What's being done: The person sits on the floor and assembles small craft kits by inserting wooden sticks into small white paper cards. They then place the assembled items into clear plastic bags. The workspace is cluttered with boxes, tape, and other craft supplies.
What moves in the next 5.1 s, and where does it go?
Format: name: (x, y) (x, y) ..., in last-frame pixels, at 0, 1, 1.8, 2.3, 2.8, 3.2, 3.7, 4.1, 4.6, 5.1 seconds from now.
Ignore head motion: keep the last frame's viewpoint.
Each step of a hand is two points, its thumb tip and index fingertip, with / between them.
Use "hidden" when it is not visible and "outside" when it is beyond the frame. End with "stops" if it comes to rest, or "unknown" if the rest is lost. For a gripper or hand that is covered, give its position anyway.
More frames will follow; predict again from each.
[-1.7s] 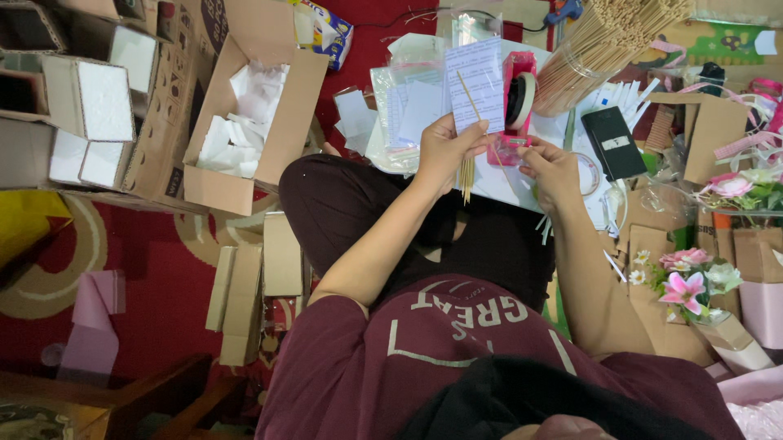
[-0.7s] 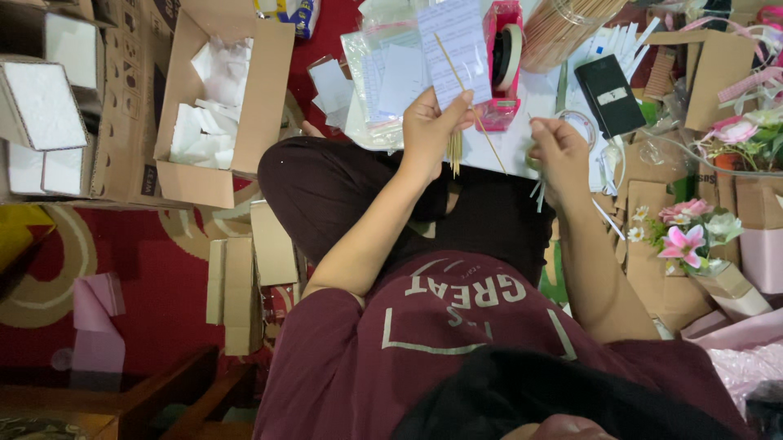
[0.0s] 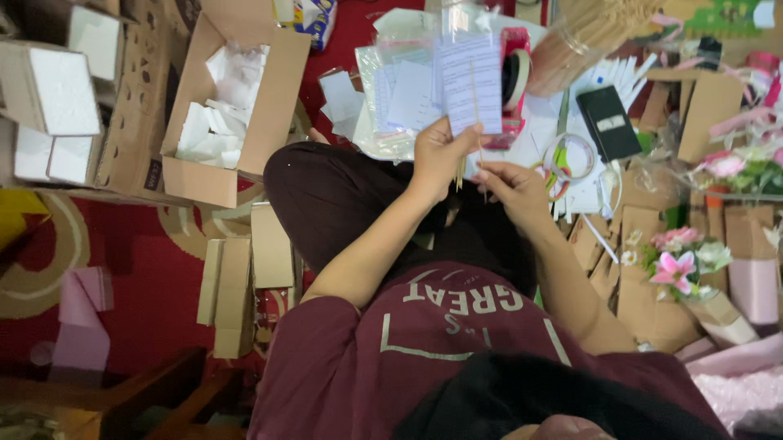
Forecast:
handwritten paper card in clear sleeve: (471, 86) (486, 87) (485, 80) (495, 99) (497, 100) (493, 103) (495, 108) (488, 114) (481, 125) (477, 135)
wooden skewer: (478, 130) (487, 126) (482, 125) (488, 144) (491, 146) (487, 148) (487, 150) (483, 154) (478, 163) (472, 182)
left hand: (480, 124)/(480, 122) (488, 120)/(491, 109) (488, 117)/(486, 114) (491, 138)/(491, 135) (493, 142)/(494, 135) (489, 144)/(490, 134) (489, 147)/(489, 144) (487, 152)/(486, 145) (483, 164)/(481, 145) (479, 141)/(472, 125)
right hand: (482, 172)/(482, 165) (511, 127)/(513, 137) (530, 125)/(530, 131) (504, 96)/(501, 90) (501, 96)/(502, 88) (493, 102)/(499, 93) (488, 109)/(505, 97) (487, 117)/(500, 85) (473, 119)/(473, 113) (476, 130)/(479, 121)

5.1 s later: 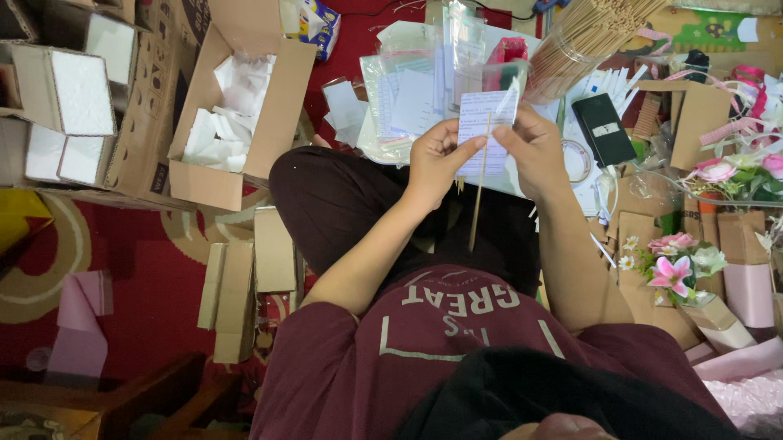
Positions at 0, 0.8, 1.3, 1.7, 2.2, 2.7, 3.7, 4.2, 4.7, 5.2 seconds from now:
handwritten paper card in clear sleeve: (486, 133) (481, 132) (485, 131) (484, 130) (484, 130) (472, 110) (470, 97) (468, 108) (490, 143) (464, 160)
wooden skewer: (481, 180) (477, 172) (479, 173) (480, 173) (481, 173) (488, 146) (493, 159) (491, 165) (480, 177) (467, 200)
left hand: (487, 139)/(480, 124) (490, 123)/(486, 118) (488, 120)/(494, 110) (489, 121)/(494, 113) (489, 120)/(495, 113) (469, 103)/(471, 96) (480, 125)/(475, 97) (486, 146)/(469, 107) (486, 170)/(465, 118) (464, 190)/(456, 165)
right hand: (485, 129)/(487, 120) (521, 116)/(522, 126) (513, 109)/(517, 115) (515, 129)/(521, 122) (509, 138)/(510, 144) (526, 137)/(527, 141) (507, 139)/(489, 131) (511, 143)/(513, 106) (479, 165)/(484, 154) (462, 181)/(466, 177)

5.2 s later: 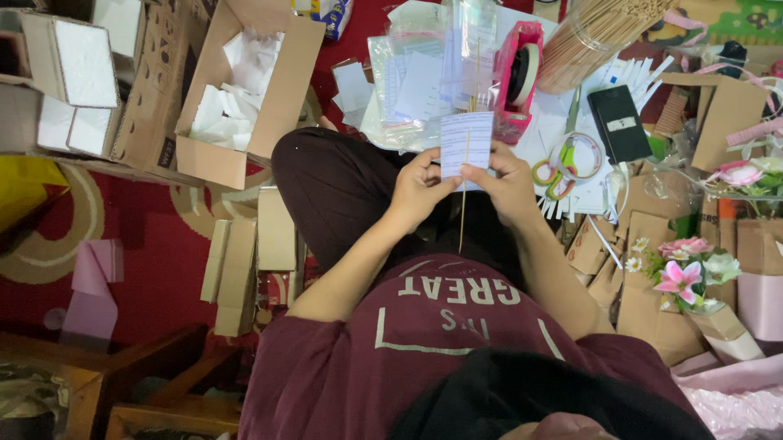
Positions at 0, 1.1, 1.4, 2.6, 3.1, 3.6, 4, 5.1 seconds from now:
handwritten paper card in clear sleeve: (466, 149) (477, 64) (477, 64) hidden hidden hidden hidden hidden
wooden skewer: (465, 191) (477, 132) (477, 132) hidden hidden hidden hidden hidden
plain white paper card in clear sleeve: (420, 86) (420, 86) (428, 86) (446, 71) (461, 91) (458, 87) (455, 97) (494, 101)
wooden skewer: hidden hidden hidden hidden (455, 150) (464, 138) (462, 135) (488, 139)
left hand: (463, 180)/(456, 154) (430, 83)/(402, 69) (411, 86)/(401, 86) (432, 85)/(441, 70) (459, 111)/(457, 88) (460, 112)/(439, 70) (455, 100)/(428, 56) (494, 125)/(490, 122)
right hand: (461, 171)/(465, 167) (569, 138)/(562, 135) (631, 57)/(640, 46) outside/(649, 37) (449, 75)/(468, 67) (467, 144)/(464, 138) (467, 147)/(467, 142) (528, 109)/(531, 111)

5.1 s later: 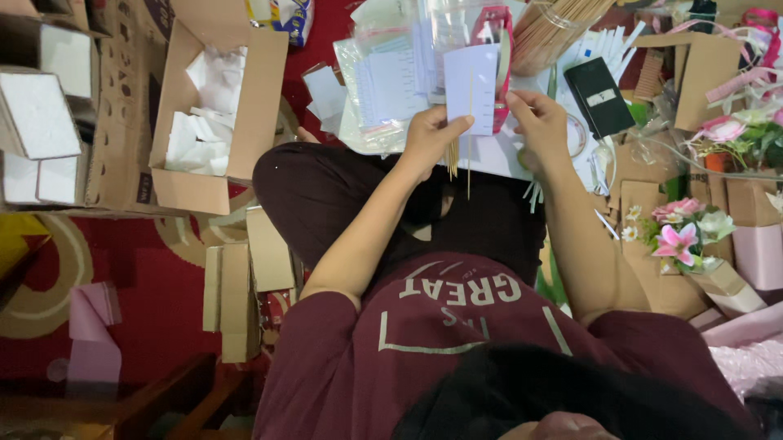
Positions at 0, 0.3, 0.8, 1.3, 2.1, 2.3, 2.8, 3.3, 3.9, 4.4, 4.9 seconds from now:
wooden skewer: (470, 132) (473, 123) (469, 124) (469, 124) (468, 128) (470, 128) (464, 127) (460, 144) (456, 147) stops
left hand: (474, 118)/(470, 114) (477, 112)/(476, 110) (470, 115)/(475, 111) (469, 113)/(473, 112) (473, 112)/(472, 117) (473, 111)/(472, 116) (463, 114)/(467, 116) (463, 127)/(466, 130) (460, 129)/(460, 138) (457, 130)/(450, 149) (458, 131)/(449, 149)
right hand: (506, 95)/(509, 96) (496, 87)/(498, 95) (498, 86)/(502, 92) (498, 100)/(499, 97) (491, 114)/(493, 116) (494, 121)/(495, 123) (515, 101)/(509, 92) (492, 94)/(473, 86) (481, 97)/(467, 87) (470, 92)/(460, 83) (456, 91)/(465, 82)

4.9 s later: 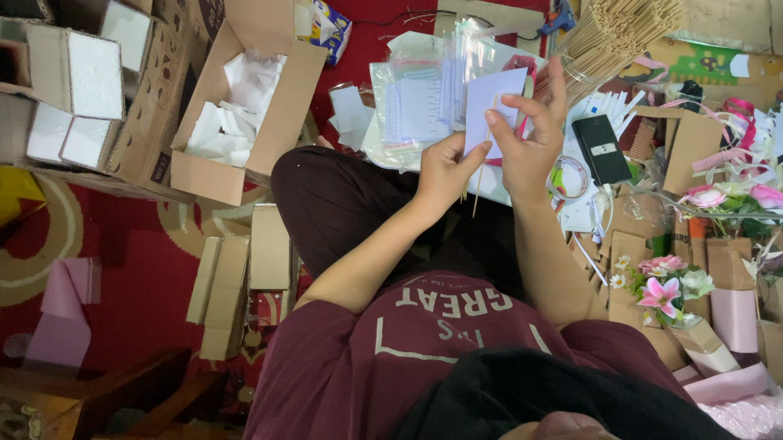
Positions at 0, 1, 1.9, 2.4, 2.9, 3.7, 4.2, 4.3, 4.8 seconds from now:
plain white paper card in clear sleeve: (493, 114) (491, 134) (499, 106) (501, 110) (499, 107) (497, 105) (477, 85) (473, 83) (477, 88)
wooden skewer: (482, 161) (472, 179) (487, 146) (488, 148) (488, 145) (489, 146) (482, 134) (480, 131) (486, 143)
left hand: (485, 146)/(475, 161) (479, 160)/(484, 156) (492, 129)/(496, 122) (494, 131)/(500, 123) (494, 129)/(499, 124) (494, 127)/(499, 119) (480, 113)/(482, 107) (476, 114)/(480, 107) (463, 106)/(482, 115)
right hand: (491, 109)/(501, 102) (494, 119)/(493, 103) (519, 125)/(519, 133) (519, 124)/(522, 119) (517, 142)/(519, 152) (514, 148)/(511, 150) (521, 154)/(523, 158) (530, 150)/(531, 151) (513, 118)/(493, 109)

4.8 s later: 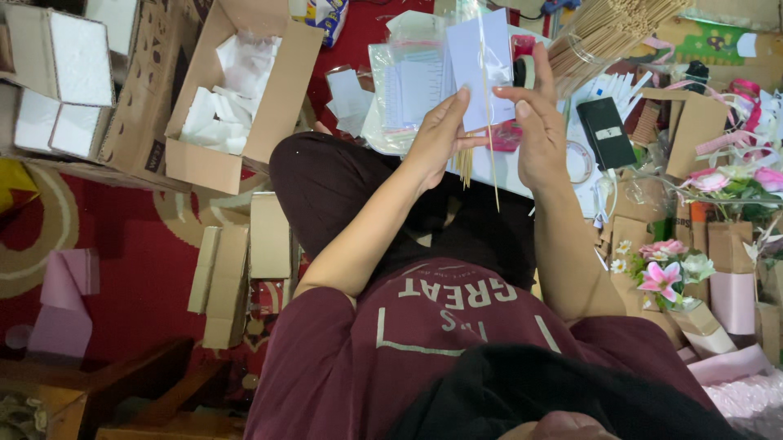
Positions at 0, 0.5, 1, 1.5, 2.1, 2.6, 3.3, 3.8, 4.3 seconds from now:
plain white paper card in clear sleeve: (481, 71) (480, 70) (488, 74) (490, 89) (493, 115) (503, 131) (498, 143) stops
wooden skewer: (489, 128) (489, 128) (490, 128) (484, 135) (478, 159) (479, 169) (476, 183) stops
left hand: (467, 90)/(485, 99) (466, 90)/(479, 106) (485, 104)/(497, 96) (490, 114)/(491, 106) (478, 140)/(477, 144) (495, 147)/(478, 126) (493, 132)/(487, 143) stops
right hand: (519, 102)/(498, 93) (521, 102)/(492, 95) (525, 101)/(497, 95) (521, 108)/(538, 79) (494, 119)/(493, 131) (498, 120)/(505, 118) (506, 124)/(508, 132) (505, 126)/(502, 121) (509, 129)/(509, 120)

